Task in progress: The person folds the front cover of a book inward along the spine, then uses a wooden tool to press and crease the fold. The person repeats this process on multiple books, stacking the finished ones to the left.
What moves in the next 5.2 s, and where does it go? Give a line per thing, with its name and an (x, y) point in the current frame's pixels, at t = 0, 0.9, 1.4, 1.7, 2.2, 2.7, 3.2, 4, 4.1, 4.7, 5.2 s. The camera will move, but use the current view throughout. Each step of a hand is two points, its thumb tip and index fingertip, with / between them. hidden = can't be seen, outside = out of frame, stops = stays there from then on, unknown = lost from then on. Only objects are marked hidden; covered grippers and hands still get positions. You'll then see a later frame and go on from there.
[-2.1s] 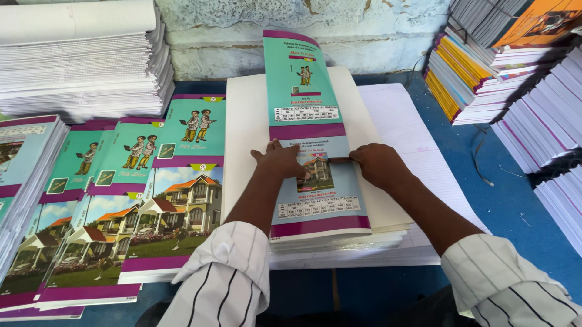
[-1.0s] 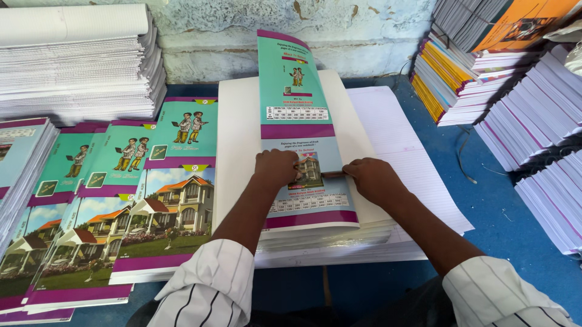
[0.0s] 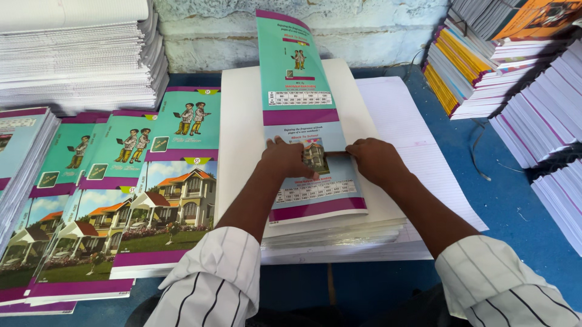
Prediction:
teal and purple book cover: (302, 118) (303, 119) (303, 119) (302, 120) (303, 118) (303, 118) (304, 118) (305, 126) stops
flat brown wooden tool: (343, 153) (345, 171) (347, 182) (347, 190) (353, 210) (355, 214) (354, 197) (342, 170) (342, 167) (343, 164) (340, 152)
left hand: (315, 182)/(301, 153) (315, 182)/(300, 150) (316, 182)/(301, 146) (316, 182)/(302, 145) (317, 179)/(302, 144) (317, 180)/(302, 145) (317, 181)/(301, 145) (315, 193)/(303, 156) (314, 195)/(302, 159) (315, 197)/(300, 163) (313, 187)/(295, 150)
right hand: (358, 155)/(349, 150) (363, 174)/(353, 168) (365, 184)/(354, 176) (366, 191)/(356, 183) (371, 208)/(362, 200) (372, 214)/(364, 205) (366, 201)/(350, 183) (352, 176)/(344, 160) (352, 172)/(344, 158) (354, 170)/(344, 156) (351, 156)/(345, 143)

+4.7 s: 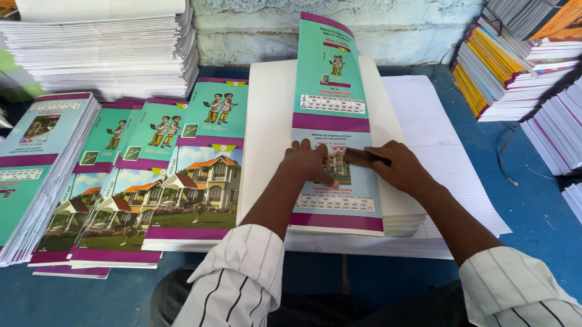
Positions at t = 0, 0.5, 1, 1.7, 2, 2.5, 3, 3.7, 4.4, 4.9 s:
teal and purple book cover: (331, 124) (331, 123) (329, 124) (330, 129) (331, 128) (330, 129) (329, 129) (330, 130) (332, 137) (330, 142)
flat brown wooden tool: (366, 158) (363, 147) (361, 139) (361, 136) (359, 127) (357, 115) (358, 104) (357, 111) (360, 126) (357, 129)
left hand: (336, 189)/(323, 155) (335, 180)/(319, 143) (332, 181)/(317, 141) (333, 188)/(319, 143) (333, 187)/(318, 142) (333, 186)/(317, 140) (332, 186)/(317, 139) (334, 158)/(319, 129) (333, 168)/(314, 140) (333, 175)/(312, 145)
right hand: (376, 165)/(368, 150) (374, 150)/(368, 138) (372, 142)/(367, 129) (371, 139)/(366, 126) (369, 131)/(365, 119) (366, 117)/(362, 105) (364, 107)/(362, 97) (365, 114)/(363, 102) (369, 131)/(365, 118) (367, 133)/(364, 120)

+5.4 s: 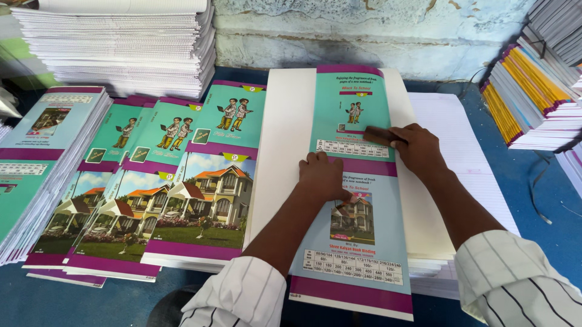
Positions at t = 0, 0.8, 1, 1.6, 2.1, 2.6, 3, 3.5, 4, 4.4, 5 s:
flat brown wooden tool: (385, 138) (383, 117) (383, 112) (385, 100) (388, 94) (388, 91) (388, 92) (391, 101) (397, 113) (400, 129) (411, 149)
right hand: (393, 144)/(390, 130) (389, 124)/(388, 112) (389, 120)/(388, 108) (388, 109)/(391, 100) (388, 103)/(396, 93) (387, 100)/(394, 102) (387, 101)/(394, 101) (389, 111)/(398, 112) (393, 121)/(400, 120) (397, 133)/(402, 132) (406, 149)/(410, 137)

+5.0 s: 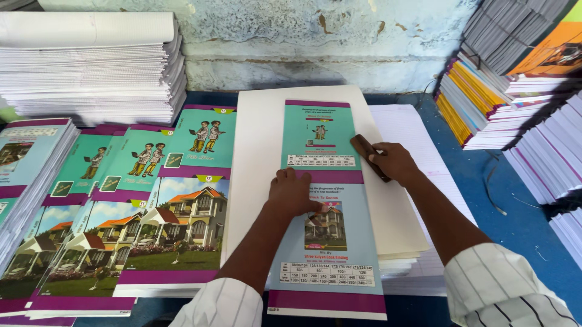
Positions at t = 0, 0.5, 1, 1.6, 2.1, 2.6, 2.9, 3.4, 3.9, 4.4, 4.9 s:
teal and purple book cover: (322, 177) (324, 177) (325, 177) (325, 178) (324, 172) (326, 170) (325, 167) (323, 162) (320, 155) (312, 155) (291, 161)
flat brown wooden tool: (371, 158) (415, 180) (429, 204) (430, 210) stops
left hand: (326, 213)/(305, 181) (328, 212)/(307, 177) (328, 213)/(307, 177) (330, 211)/(306, 175) (331, 207)/(305, 173) (332, 204)/(306, 172) (332, 201)/(302, 172) (345, 191)/(318, 178) (371, 187)/(324, 166) (346, 170)/(317, 157) (298, 159)/(294, 155)
right hand: (370, 158)/(372, 146) (416, 181)/(416, 168) (428, 204)/(437, 194) (407, 190)/(413, 181) (370, 199)/(382, 193) (368, 198)/(370, 207) (367, 199)/(367, 196) (366, 185)/(361, 184) (391, 168)/(348, 174) (379, 175)/(331, 182) (369, 179)/(339, 191)

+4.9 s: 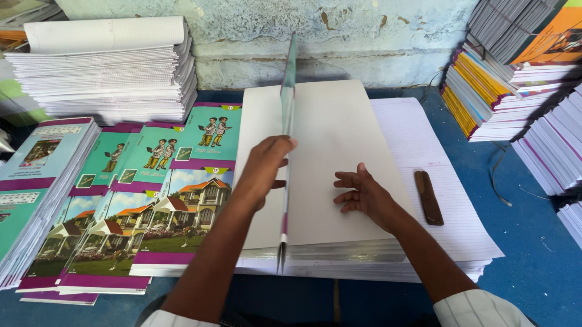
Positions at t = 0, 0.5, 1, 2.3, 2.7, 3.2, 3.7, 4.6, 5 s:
teal and purple book cover: (287, 145) (267, 142) (222, 141) (191, 155) (194, 162) (204, 161) stops
left hand: (292, 143)/(291, 141) (237, 142)/(248, 139) (180, 152)/(183, 138) (142, 187)/(145, 172) (144, 190)/(147, 178) (176, 184)/(165, 175) (246, 184)/(232, 174) (263, 190)/(238, 178) (264, 191)/(239, 177)
right hand: (362, 163)/(337, 178) (361, 163)/(337, 178) (361, 165)/(338, 178) (357, 167)/(338, 181) (356, 166)/(339, 180) (355, 167)/(337, 181) (378, 176)/(385, 165) (383, 186)/(405, 178) (387, 182)/(397, 175)

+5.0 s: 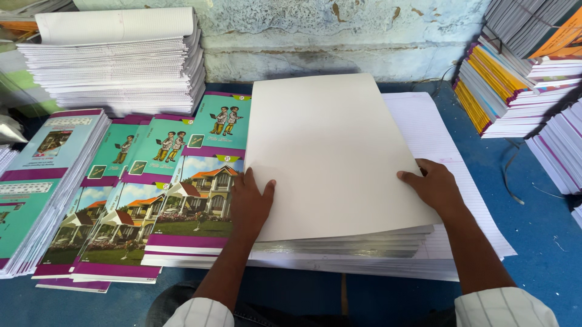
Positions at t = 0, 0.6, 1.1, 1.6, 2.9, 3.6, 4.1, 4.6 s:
book cover sheet with white inner side: (329, 153) (326, 150) (328, 152) (344, 151) (381, 155) (379, 160) (372, 160) (365, 157)
left hand: (274, 183)/(248, 169) (246, 175)/(229, 168) (255, 174)/(249, 167) (273, 179)/(259, 168) (308, 183)/(291, 172) (309, 182)/(289, 172) (309, 182)/(319, 173) (315, 168)/(319, 176)
right hand: (399, 176)/(410, 169) (404, 172)/(409, 167) (406, 175)/(411, 164) (433, 162)/(432, 161) (493, 140)/(482, 149) (465, 133)/(446, 129) (418, 155)/(411, 122) (370, 167)/(375, 141)

